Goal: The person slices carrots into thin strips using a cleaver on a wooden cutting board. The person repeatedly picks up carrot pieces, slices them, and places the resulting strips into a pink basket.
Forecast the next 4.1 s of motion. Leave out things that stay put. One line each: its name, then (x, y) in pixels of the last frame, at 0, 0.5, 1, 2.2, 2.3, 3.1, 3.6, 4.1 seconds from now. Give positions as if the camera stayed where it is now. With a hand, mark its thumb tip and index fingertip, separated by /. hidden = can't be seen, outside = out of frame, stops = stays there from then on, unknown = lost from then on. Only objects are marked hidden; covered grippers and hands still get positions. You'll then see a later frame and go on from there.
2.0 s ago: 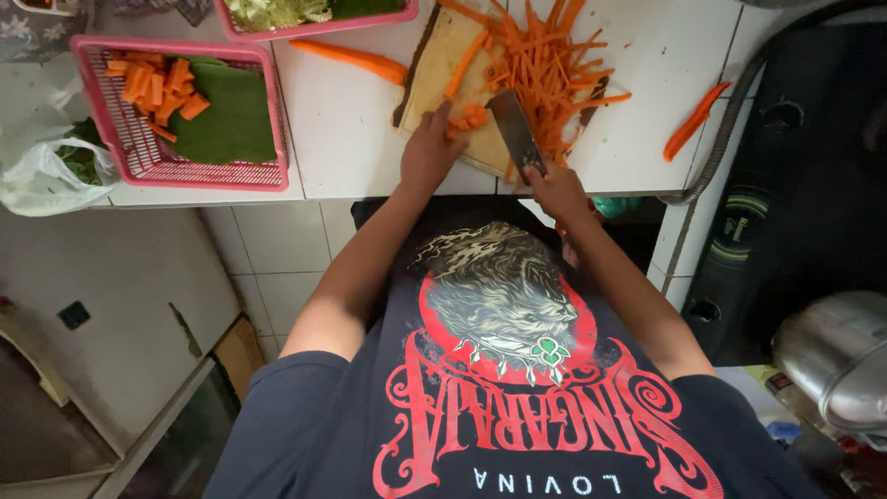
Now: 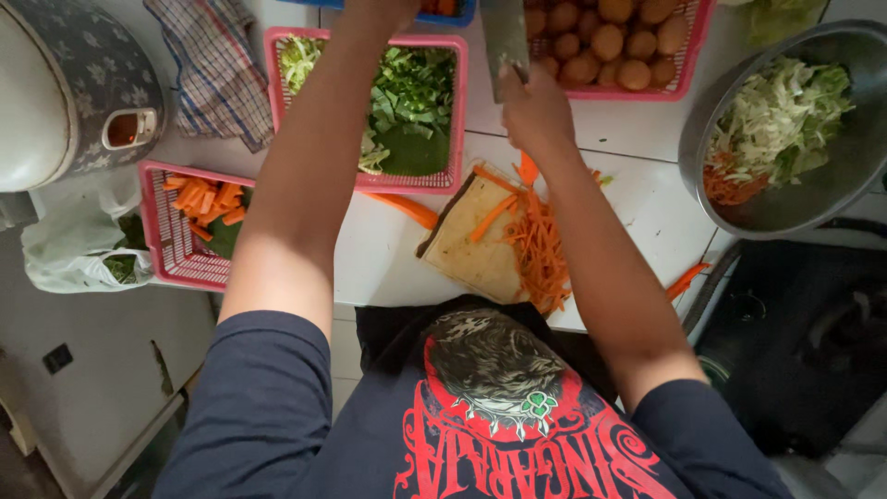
steel cleaver with orange handle: (504, 44) (555, 107) (588, 179) (538, 325) (547, 335) (479, 328) (503, 317) (554, 365)
thick carrot stick: (492, 218) (492, 218) (492, 218) (492, 218) (492, 218) (448, 272) (437, 277) (417, 253)
right hand: (503, 73)/(504, 88) (549, 161)/(542, 170) (562, 233)/(558, 227) (530, 364)/(534, 359) (536, 370)/(537, 367) (492, 356)/(502, 355) (512, 353)/(520, 355) (538, 404)/(533, 404)

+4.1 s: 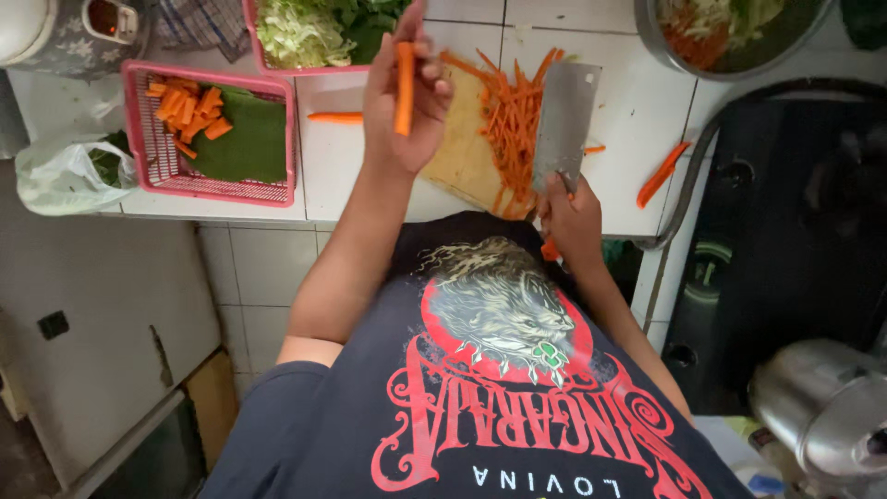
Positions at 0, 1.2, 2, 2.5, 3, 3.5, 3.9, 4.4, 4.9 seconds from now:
steel cleaver with orange handle: (565, 122) (490, 154) (547, 141) (486, 162) (471, 161) (466, 155) (468, 164) (470, 165) (466, 158)
thick carrot stick: (405, 87) (450, 132) (446, 117) (438, 144) (445, 139) (443, 139) (444, 147) (443, 149) hidden
left hand: (384, 46)/(410, 13) (403, 94)/(453, 88) (404, 75)/(452, 73) (436, 145)/(439, 125) (434, 146)/(441, 131) (433, 149)/(441, 136) (434, 151)/(438, 143) stops
right hand: (551, 173)/(545, 184) (502, 227)/(500, 231) (532, 213)/(524, 229) (504, 192)/(512, 195) (488, 194)/(497, 191) (487, 181)/(495, 183) (486, 191)/(497, 192) (486, 188)/(496, 187) (485, 183)/(496, 185)

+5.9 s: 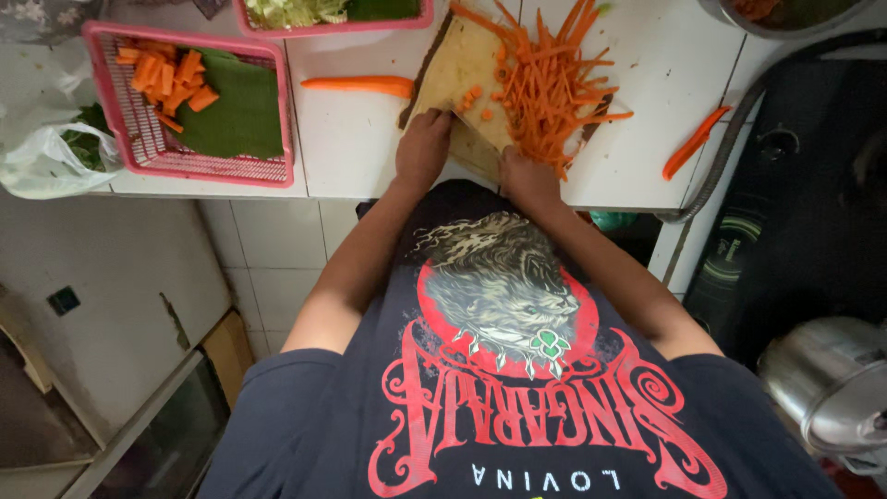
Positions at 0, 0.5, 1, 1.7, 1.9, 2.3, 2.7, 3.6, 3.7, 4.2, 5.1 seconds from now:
steel cleaver with orange handle: (475, 134) (475, 134) (472, 137) (475, 139) (471, 142) (469, 147) (468, 149) (460, 140) (469, 141) (499, 117) (498, 102)
bunch of diced carrot pieces: (471, 98) (471, 98) (471, 98) (471, 98) (471, 98) (471, 98) (471, 98) (471, 98) (471, 98) (476, 85) (489, 81)
left hand: (446, 131)/(449, 116) (446, 131)/(449, 119) (445, 130)/(447, 119) (445, 132)/(447, 121) (445, 131)/(443, 124) (445, 131)/(441, 128) (445, 132)/(440, 130) (440, 132)/(435, 132) (440, 130)/(435, 127) (474, 111)/(458, 63) (489, 104)/(484, 64)
right hand: (501, 161)/(512, 163) (499, 162)/(511, 163) (497, 164)/(507, 163) (498, 162)/(510, 163) (499, 163)/(505, 162) (494, 167)/(503, 166) (491, 169)/(502, 169) (485, 165)/(498, 163) (491, 163)/(504, 163) (518, 156)/(528, 158) (501, 138)/(502, 150)

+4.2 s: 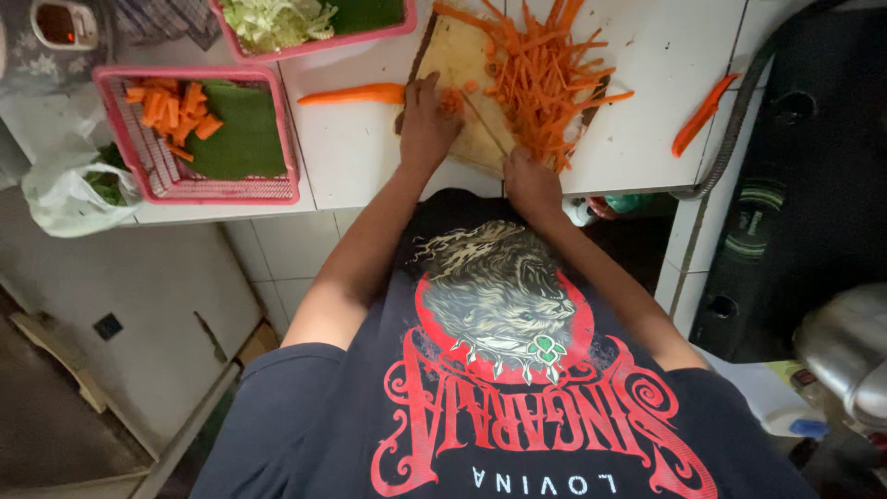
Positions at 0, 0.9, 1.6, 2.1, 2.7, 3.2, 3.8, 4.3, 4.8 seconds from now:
steel cleaver with orange handle: (485, 125) (483, 110) outside outside outside (533, 163) (489, 146) (509, 146) (494, 161)
whole peeled carrot: (358, 94) (358, 94) (358, 94) (358, 94) (358, 94) (358, 94) (358, 94) (358, 94) (367, 138)
bunch of diced carrot pieces: (455, 98) (468, 93) outside hidden hidden hidden hidden hidden hidden
pile of julienned carrot strips: (541, 76) (541, 76) (541, 76) (541, 76) (541, 76) (541, 76) (526, 96) (536, 96) (535, 94)
left hand: (459, 122)/(437, 77) (473, 113)/(464, 75) outside unknown
right hand: (508, 161)/(518, 162) (489, 145)/(492, 157) outside outside (537, 32)/(542, 35) (569, 187)/(567, 177) (519, 174)/(528, 172) (535, 174)/(548, 176) (526, 182)/(539, 183)

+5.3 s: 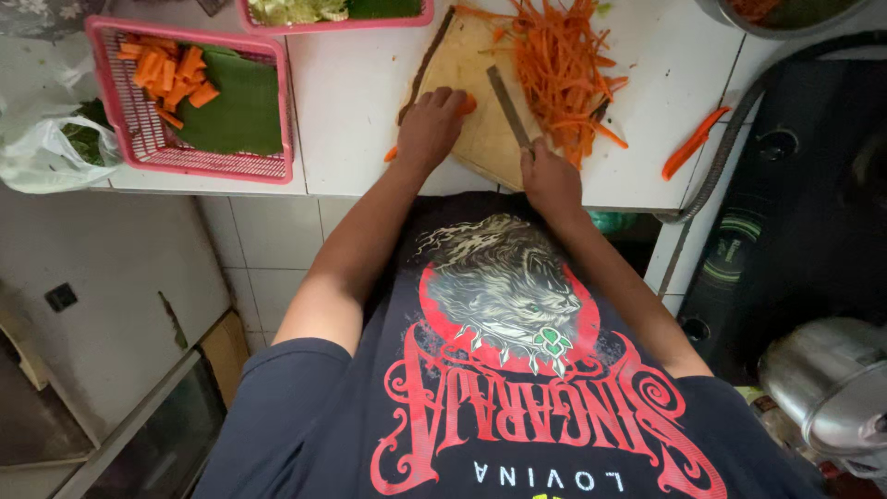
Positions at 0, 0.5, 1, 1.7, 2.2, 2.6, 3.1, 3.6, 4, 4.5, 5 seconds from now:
steel cleaver with orange handle: (509, 107) (490, 125) (484, 117) (528, 109) (526, 124) (523, 130) (503, 124) (498, 119) (499, 108) (495, 108) (510, 113)
whole peeled carrot: (431, 128) (441, 119) (451, 116) (446, 99) (434, 87) (451, 75) (433, 71) (432, 67) (433, 62) (432, 63) (453, 59)
left hand: (458, 116)/(460, 91) (461, 113)/(463, 98) (461, 117)/(461, 96) (439, 90)/(420, 62) (433, 63)/(411, 42) (482, 114)/(492, 104) (483, 113)/(492, 107) (484, 115)/(492, 107) (484, 112)/(493, 105) (486, 111)/(492, 105) (496, 114)/(506, 106)
right hand: (524, 151)/(534, 153) (510, 161)/(521, 164) (499, 140)/(509, 141) (541, 148)/(549, 152) (532, 162)/(539, 166) (523, 160)/(531, 167) (521, 168)/(526, 171) (517, 164)/(521, 164) (520, 159)/(522, 159) (516, 157)/(519, 158) (523, 152)/(527, 155)

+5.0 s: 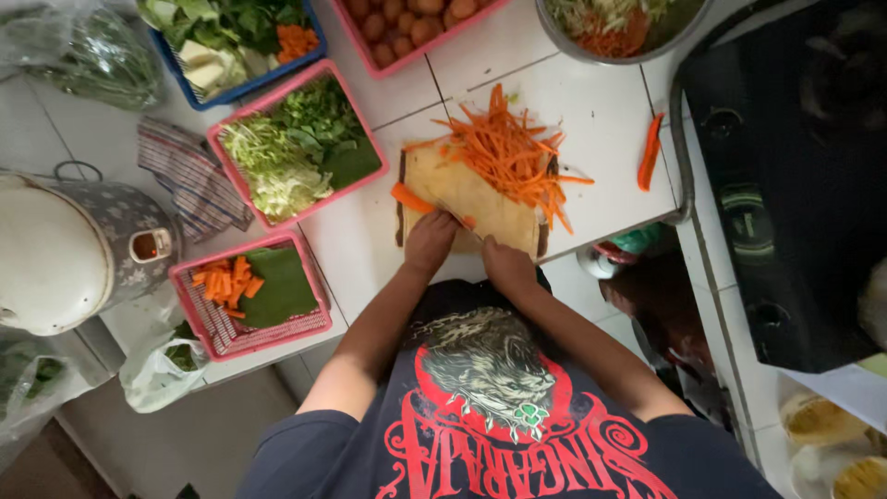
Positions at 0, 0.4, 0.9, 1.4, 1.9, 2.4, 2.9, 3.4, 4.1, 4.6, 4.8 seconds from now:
left hand: (451, 232)/(457, 223) (453, 232)/(459, 223) (452, 232)/(459, 221) (453, 232)/(460, 221) (450, 231)/(456, 222) (451, 230)/(457, 218) (450, 228)/(456, 219) (452, 228)/(456, 217) (440, 237)/(443, 231) stops

